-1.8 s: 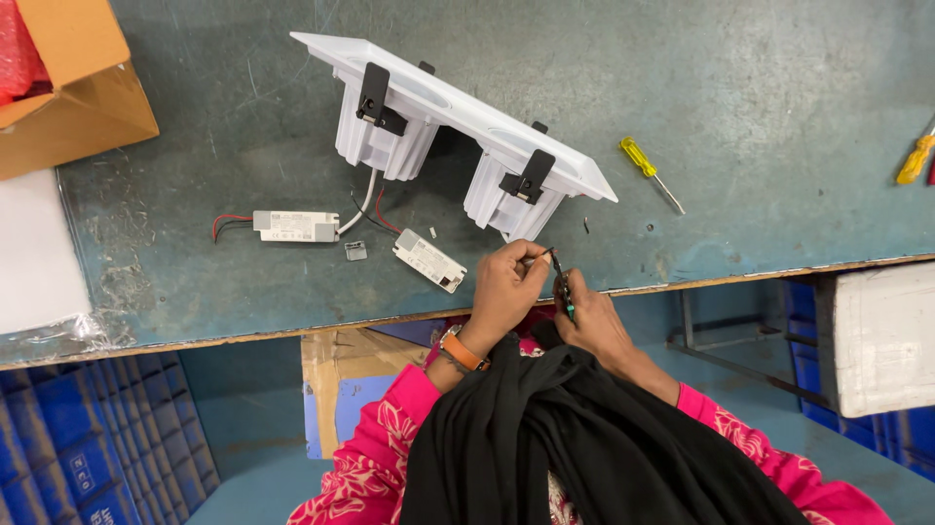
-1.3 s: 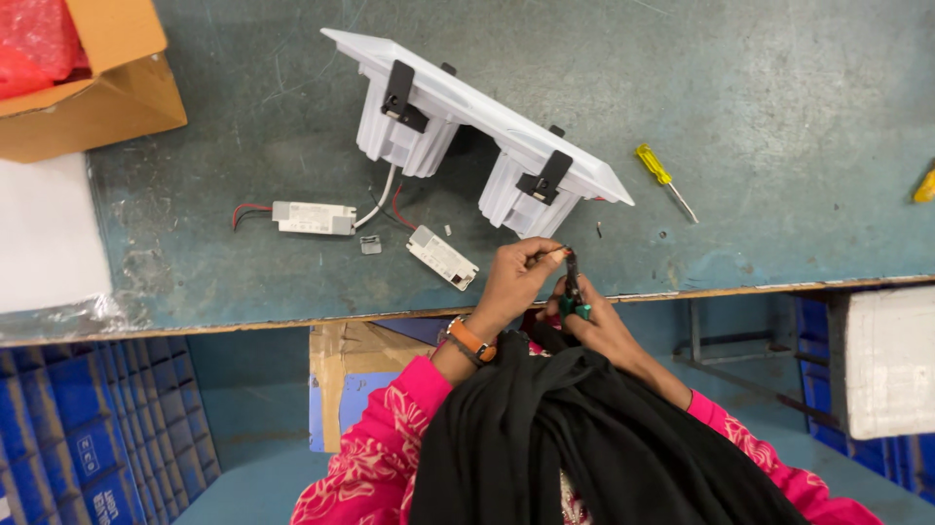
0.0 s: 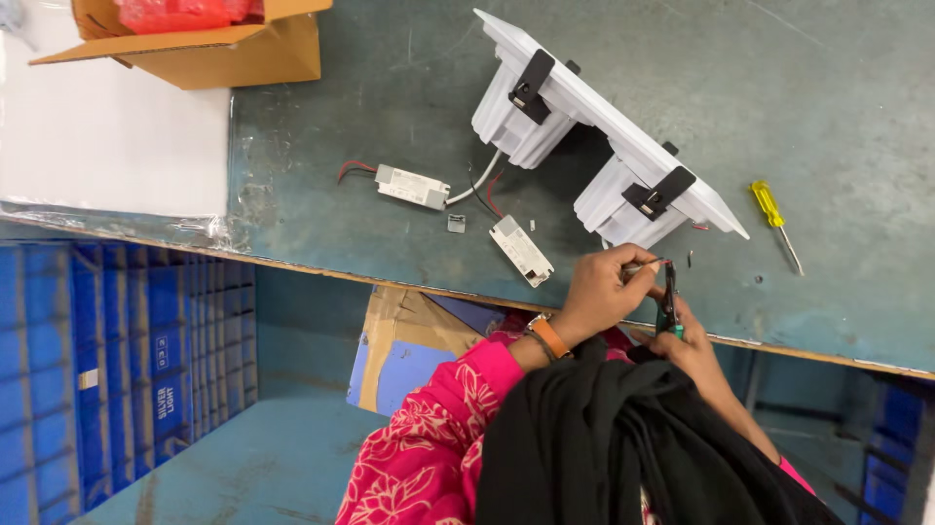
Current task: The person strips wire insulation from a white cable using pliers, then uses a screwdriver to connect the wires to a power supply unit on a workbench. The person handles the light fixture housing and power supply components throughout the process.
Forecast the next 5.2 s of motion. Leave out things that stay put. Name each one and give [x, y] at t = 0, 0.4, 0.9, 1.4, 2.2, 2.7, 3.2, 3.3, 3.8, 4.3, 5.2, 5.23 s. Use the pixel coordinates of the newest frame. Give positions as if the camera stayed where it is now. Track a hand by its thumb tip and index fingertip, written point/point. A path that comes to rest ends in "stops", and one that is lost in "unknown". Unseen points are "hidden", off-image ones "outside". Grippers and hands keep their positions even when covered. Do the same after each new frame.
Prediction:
green-handled wire stripper pliers: [669, 309] [660, 317] [652, 314] [775, 349] [656, 315] [651, 309] [646, 309] [645, 309] [682, 318] [645, 303] [828, 184] [823, 171]
left hand: [651, 264]/[653, 262] [653, 272]/[655, 272] [644, 272]/[645, 274] [612, 244]/[608, 250] [645, 273]/[648, 263] [641, 274]/[641, 271] [641, 274]/[641, 272] [641, 273]/[643, 270] [642, 264]/[640, 264] [642, 266]/[643, 267] [612, 271]/[610, 256] [606, 271]/[604, 256]
right hand: [657, 341]/[643, 284] [656, 353]/[643, 290] [641, 338]/[642, 297] [737, 334]/[765, 318] [654, 346]/[647, 295] [653, 336]/[654, 302] [648, 326]/[653, 310] [635, 333]/[633, 308] [676, 330]/[688, 303] [631, 322]/[635, 290] [808, 210]/[834, 180] [807, 200]/[837, 168]

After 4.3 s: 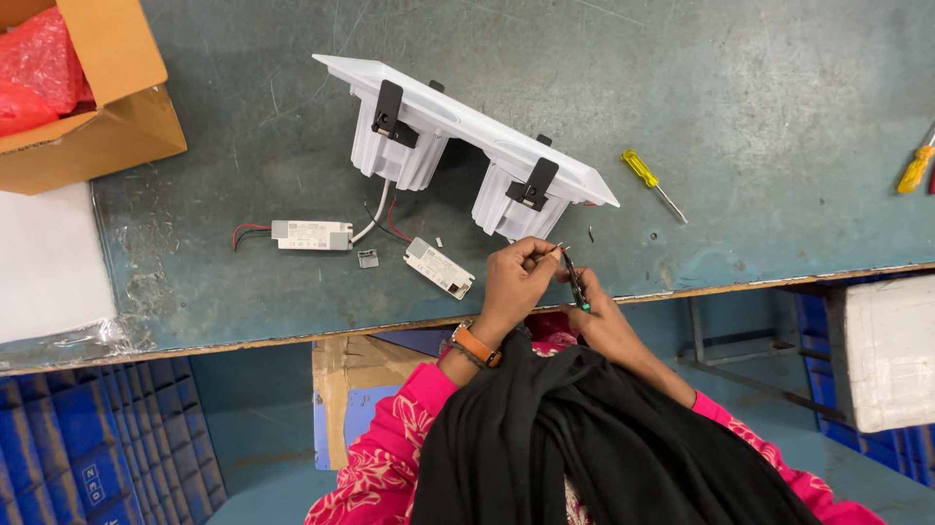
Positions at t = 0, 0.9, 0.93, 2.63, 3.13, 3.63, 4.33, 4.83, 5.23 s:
white twin light fixture housing: [463, 146] [463, 146] [463, 146] [345, 24] [338, 53] [306, 57] [306, 57] [319, 57] [291, 96]
green-handled wire stripper pliers: [576, 286] [708, 145] [699, 134] hidden hidden [706, 204] stops
white power supply unit with red and black leads: [313, 235] [313, 235] [313, 235] [313, 235] [313, 235] [313, 235] [266, 180] [327, 319] [327, 319]
white power supply unit with red and black leads: hidden hidden hidden hidden hidden hidden [604, 236] [599, 262] [594, 242]
left hand: [556, 253]/[558, 255] [521, 266]/[517, 252] [515, 268]/[511, 254] unknown
right hand: [563, 308]/[560, 277] [695, 170]/[709, 139] [691, 161]/[707, 128] [447, 115]/[443, 78] [449, 135]/[449, 108] [433, 198]/[436, 137] [610, 221]/[595, 212] [597, 263]/[591, 250] [570, 262]/[597, 207]

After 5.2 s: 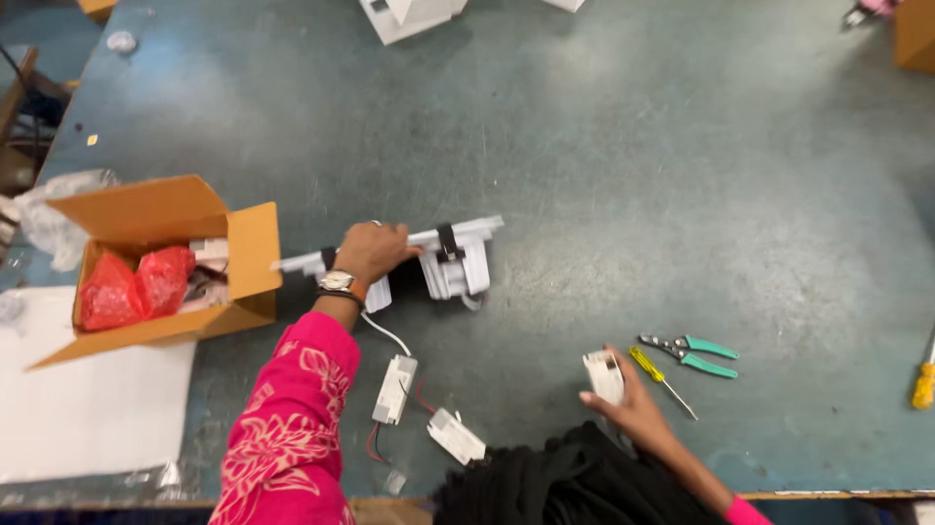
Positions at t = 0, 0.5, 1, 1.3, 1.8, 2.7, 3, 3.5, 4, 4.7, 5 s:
white twin light fixture housing: [402, 260] [393, 288] [393, 288] [400, 297] [446, 258] [449, 270] [455, 246] stops
small yellow screwdriver: [660, 379] [660, 379] [660, 379] [660, 379] [660, 379] [660, 379] [660, 379] [660, 379] [660, 379] [660, 379] [660, 355]
white power supply unit with red and black leads: [605, 379] [569, 301] [552, 295] [554, 317] [558, 299] [565, 266] [565, 266] [565, 266] [565, 266] [565, 266] [560, 255]
left hand: [422, 251]/[396, 238] [485, 281]/[465, 259] [514, 282]/[511, 266] [511, 288]/[511, 281] [582, 291]/[581, 287] [562, 319]/[560, 319] [551, 326]/[553, 325] [552, 301]/[548, 304] [555, 298]/[550, 301] [550, 310]/[547, 310] [549, 306]/[546, 308]
right hand: [585, 389]/[604, 349] [563, 319]/[577, 272] [561, 313]/[558, 264] [571, 330]/[550, 291] [579, 292]/[573, 279] [569, 314]/[563, 308] [575, 320]/[566, 317] [574, 298]/[559, 279] [564, 301]/[559, 303] [606, 277]/[609, 269] [576, 273]/[564, 234]

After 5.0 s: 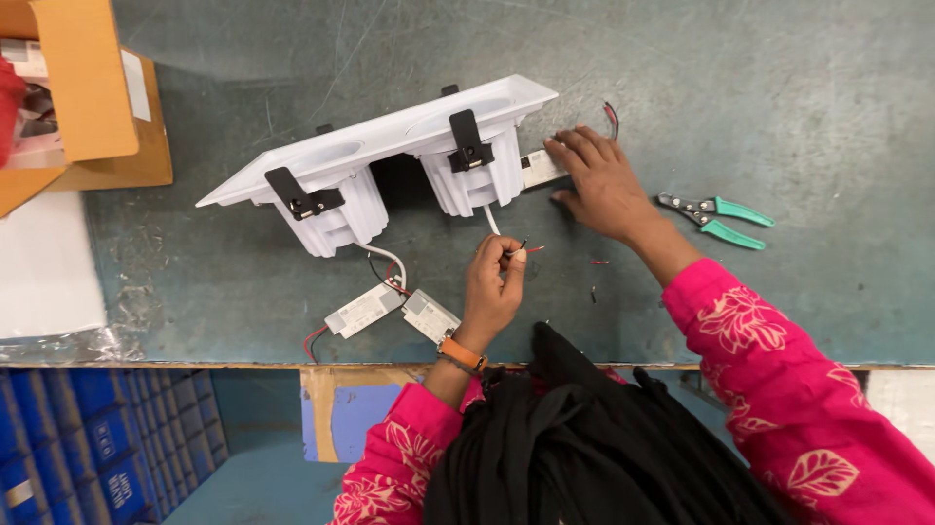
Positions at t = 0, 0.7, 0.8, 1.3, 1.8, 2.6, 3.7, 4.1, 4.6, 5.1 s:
small yellow screwdriver: [658, 274] [667, 239] [669, 234] [686, 227] [697, 230] [605, 240] [567, 254] [574, 249] [635, 226] [617, 237]
white power supply unit with red and black leads: [546, 166] [565, 234] [566, 242] stops
left hand: [522, 253]/[518, 253] [520, 256]/[514, 250] [520, 252]/[515, 248] [525, 249]/[520, 246] [532, 253]/[526, 249] [532, 256]/[528, 251] [533, 258]/[528, 256] stops
right hand: [563, 197]/[554, 144] [613, 239]/[607, 210] [655, 233]/[656, 209] [682, 241]/[696, 231] [684, 237]/[743, 185] [594, 246]/[620, 212] [556, 262]/[554, 245] [565, 247]/[571, 247] [629, 221]/[627, 200] [612, 241]/[632, 210]

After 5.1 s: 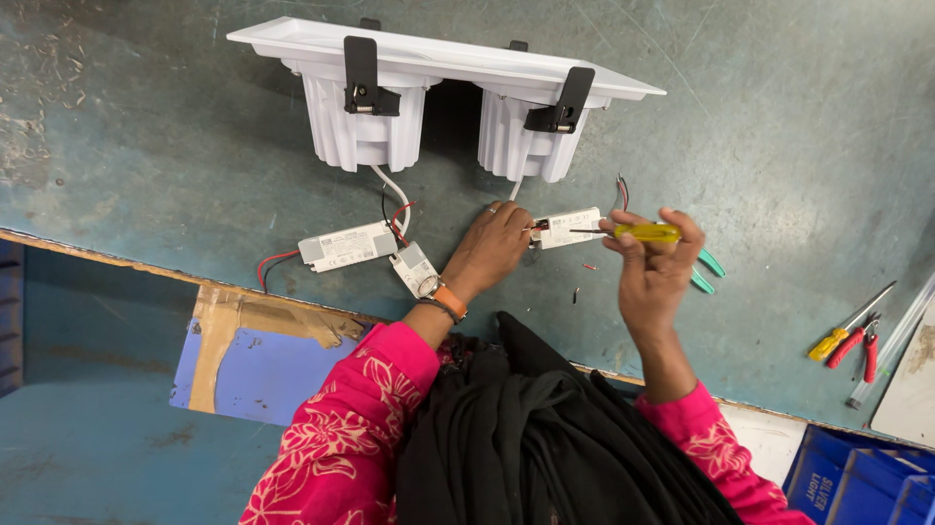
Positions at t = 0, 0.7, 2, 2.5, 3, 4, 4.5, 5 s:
small yellow screwdriver: [633, 232] [590, 230] [627, 198] hidden hidden [586, 227] [588, 227] [648, 205]
white power supply unit with red and black leads: [567, 227] [567, 227] [567, 227] hidden hidden [561, 203] stops
left hand: [529, 234]/[526, 228] [529, 234]/[524, 226] [531, 208]/[527, 206] [545, 182]/[539, 181] [527, 144]/[520, 139] [527, 201]/[522, 198] stops
right hand: [627, 234]/[661, 210] [574, 229]/[616, 219] [602, 199]/[632, 185] [527, 126]/[530, 100] unknown

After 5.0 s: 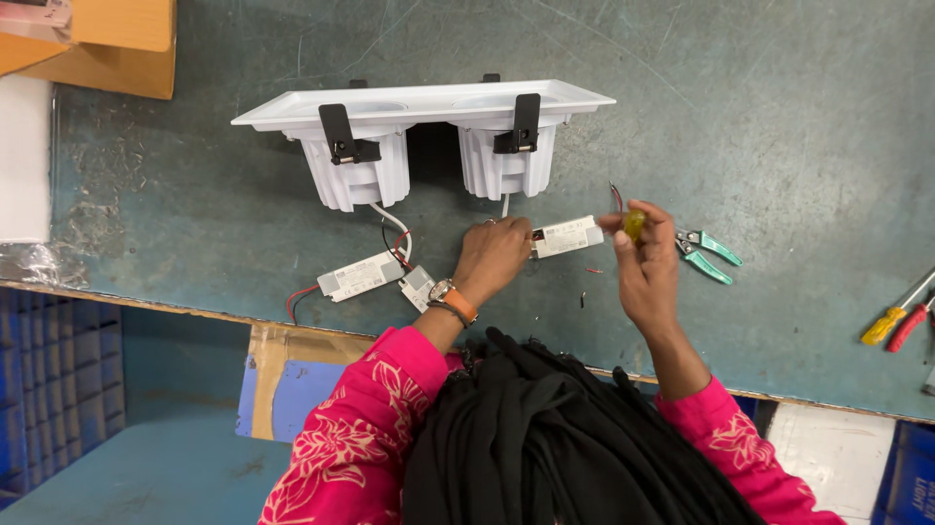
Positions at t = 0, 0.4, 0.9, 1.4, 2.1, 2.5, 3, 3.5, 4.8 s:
small yellow screwdriver: [633, 226] [587, 230] [576, 225] [572, 225] [571, 228] [575, 230] [576, 230] [575, 226] [565, 217]
left hand: [526, 239]/[521, 238] [524, 236]/[519, 238] [525, 237]/[521, 237] [526, 239]/[520, 239] [527, 239]/[521, 239] [527, 231]/[520, 234] [527, 231]/[519, 232] [525, 229]/[522, 228] [539, 222]/[536, 216]
right hand: [619, 235]/[631, 202] [584, 228]/[600, 205] [569, 230]/[581, 204] [558, 230]/[576, 208] [558, 232]/[574, 215] [557, 228]/[581, 220] [556, 228]/[582, 219] [556, 222]/[581, 213] [542, 220]/[540, 218]

